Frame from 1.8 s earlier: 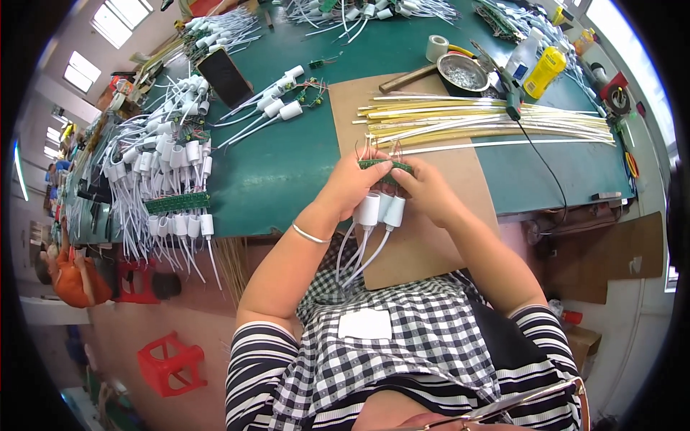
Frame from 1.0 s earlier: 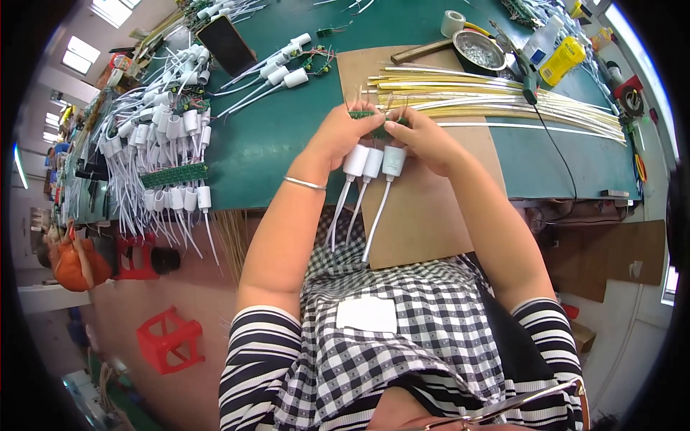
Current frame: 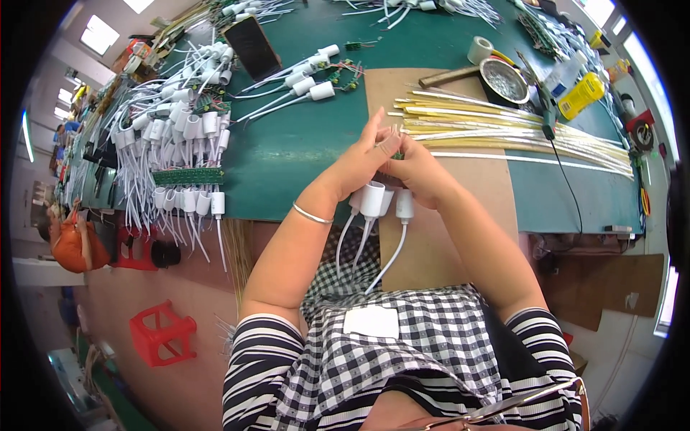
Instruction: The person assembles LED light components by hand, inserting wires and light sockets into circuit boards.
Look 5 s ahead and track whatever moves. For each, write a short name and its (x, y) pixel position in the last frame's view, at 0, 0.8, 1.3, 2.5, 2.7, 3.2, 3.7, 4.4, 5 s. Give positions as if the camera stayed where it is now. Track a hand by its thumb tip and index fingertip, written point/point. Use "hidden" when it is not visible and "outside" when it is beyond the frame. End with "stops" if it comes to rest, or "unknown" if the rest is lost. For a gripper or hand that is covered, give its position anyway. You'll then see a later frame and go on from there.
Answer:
short green circuit board piece with three white sockets: (388, 165) (332, 54) (332, 54) hidden hidden hidden hidden hidden hidden
long green circuit board with white sockets: (188, 177) (192, 182) (186, 183) (432, 220) (433, 225) (441, 230) stops
left hand: (394, 131)/(382, 113) (163, 173)/(144, 176) (163, 190)/(152, 185) (423, 178)/(423, 140) (426, 189)/(429, 153) (433, 199)/(436, 176) (432, 193)/(432, 175) (435, 195)/(432, 180) (426, 195)/(423, 177)
right hand: (373, 155)/(371, 140) (368, 35)/(377, 32) (225, 183)/(233, 174) (417, 173)/(423, 167) (428, 179)/(430, 180) (499, 184)/(495, 186) (443, 198)/(442, 187) (483, 162)/(484, 162) (480, 192)/(476, 189)

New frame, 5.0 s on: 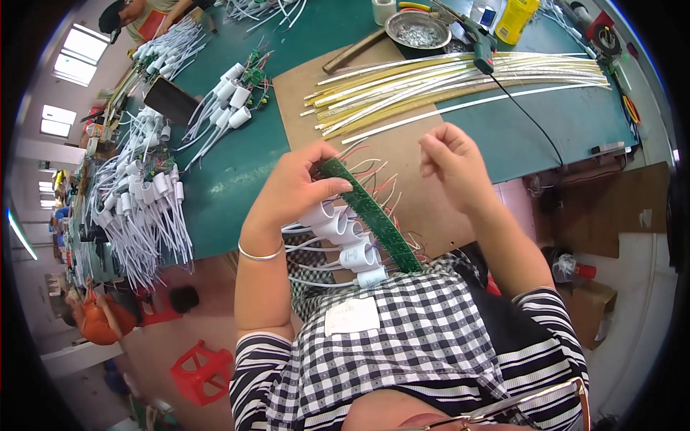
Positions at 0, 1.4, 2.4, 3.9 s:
long green circuit board with white sockets: (373, 215) (367, 218) (364, 215) (377, 199)
left hand: (347, 185)/(341, 168) (336, 191)/(329, 172) (338, 190)/(331, 171) (325, 182)/(317, 168)
right hand: (412, 160)/(409, 159) (411, 252)/(407, 243) (413, 271)/(407, 240) (445, 196)/(444, 196)

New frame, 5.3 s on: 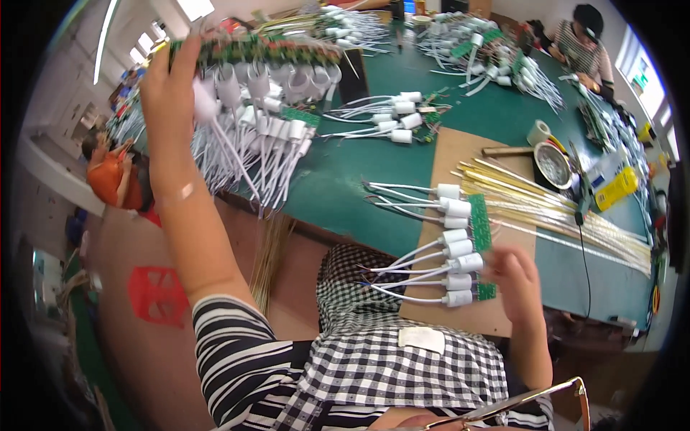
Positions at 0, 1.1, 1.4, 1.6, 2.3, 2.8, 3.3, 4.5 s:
long green circuit board with white sockets: (259, 52) (450, 270) (454, 272) stops
left hand: (200, 42)/(205, 46) (452, 221)/(452, 210) (457, 223)/(453, 217) (458, 223)/(453, 216) stops
right hand: (510, 255)/(498, 246) (504, 229)/(504, 223) (476, 245)/(474, 229) (468, 245)/(468, 232) (464, 244)/(468, 229) (472, 237)/(470, 232) (472, 222)/(477, 208) (472, 244)/(469, 243)

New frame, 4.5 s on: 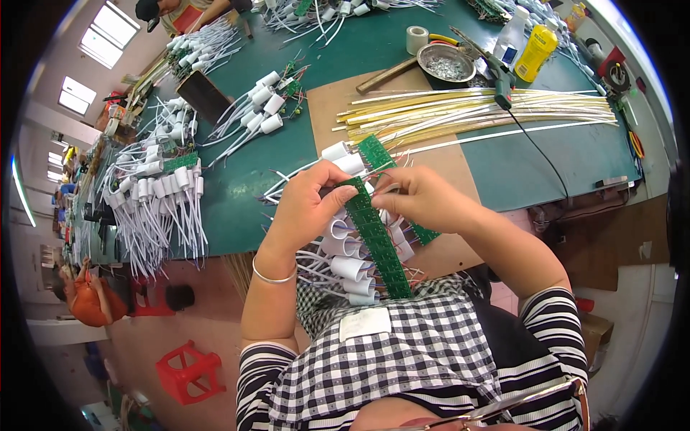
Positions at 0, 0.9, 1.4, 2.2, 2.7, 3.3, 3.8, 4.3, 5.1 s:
long green circuit board with white sockets: (377, 237) (367, 240) (364, 236) (365, 239) (360, 246) (362, 257) (355, 275) (367, 254) (370, 246)
left hand: (353, 191)/(347, 186) (345, 204)/(336, 189) (337, 203)/(330, 190) (334, 209)/(327, 194) (326, 222)/(316, 200) (343, 275)/(333, 234) (339, 266)/(326, 254) (351, 267)/(338, 230) (358, 233)/(336, 213)
right hand: (375, 201)/(377, 197) (375, 250)/(377, 237) (414, 228)/(413, 211) (398, 261)/(400, 250) (400, 293)/(399, 268) (436, 295)/(440, 289) (380, 273)/(348, 261) (397, 264)/(396, 254) (413, 294)/(404, 270)

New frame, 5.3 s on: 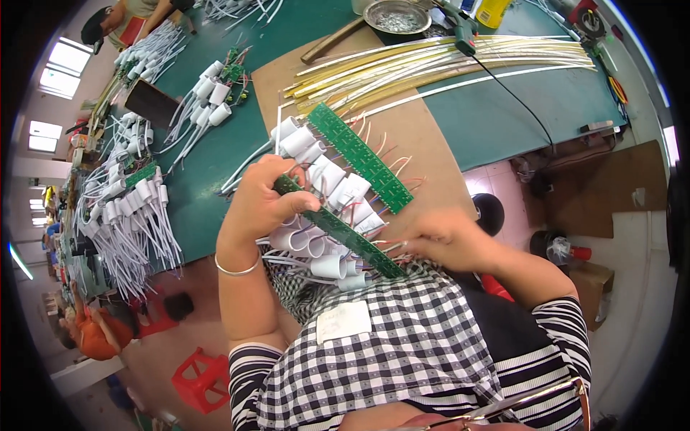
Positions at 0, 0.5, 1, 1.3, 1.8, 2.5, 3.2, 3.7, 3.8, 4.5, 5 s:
long green circuit board with white sockets: (340, 228) (335, 229) (341, 234) (265, 243) (358, 150) (369, 136) stops
long green circuit board with white sockets: hidden hidden hidden (138, 177) (138, 177) (131, 186) (50, 250) (240, 203) (298, 193) (356, 208) (354, 208)
left hand: (322, 206)/(296, 193) (303, 197)/(285, 192) (301, 199)/(287, 198) (216, 207)/(203, 199) (321, 89)/(305, 77) (158, 173)/(151, 163) (52, 276)/(44, 264) (280, 283)/(267, 250) (332, 278)/(354, 246) (320, 160)/(315, 140) (316, 164)/(313, 144)
right hand: (410, 251)/(404, 238) (398, 271)/(396, 255) (437, 258)/(435, 242) (356, 266)/(352, 254) (411, 168)/(412, 171) (455, 138)/(455, 144) (465, 130)/(459, 133) (287, 84)/(239, 126) (314, 71)/(266, 115) (353, 177)/(356, 175) (391, 232)/(375, 152)

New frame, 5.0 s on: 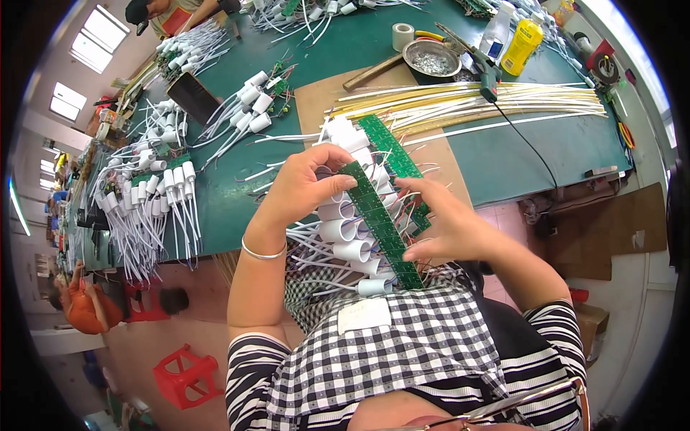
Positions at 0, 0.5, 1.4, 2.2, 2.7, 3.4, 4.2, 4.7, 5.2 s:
long green circuit board with white sockets: (381, 224) (383, 229) (381, 226) (369, 220) (364, 219) (360, 227) (363, 190) (379, 193) (369, 180)
left hand: (351, 182)/(351, 165) (350, 190)/(345, 135) (354, 188)/(353, 172) (357, 159)/(341, 160) (353, 158)/(340, 158) (351, 159)/(340, 167) (301, 115)/(310, 130) (334, 117)/(326, 132) (309, 107)/(314, 123)
right hand: (408, 249)/(404, 179) (447, 144)/(444, 131) (432, 152)/(426, 144) (419, 150)/(412, 142) (389, 259)/(389, 206) (441, 237)/(436, 209) (464, 196)/(444, 175) (404, 199)/(406, 191) (423, 211)/(413, 203)

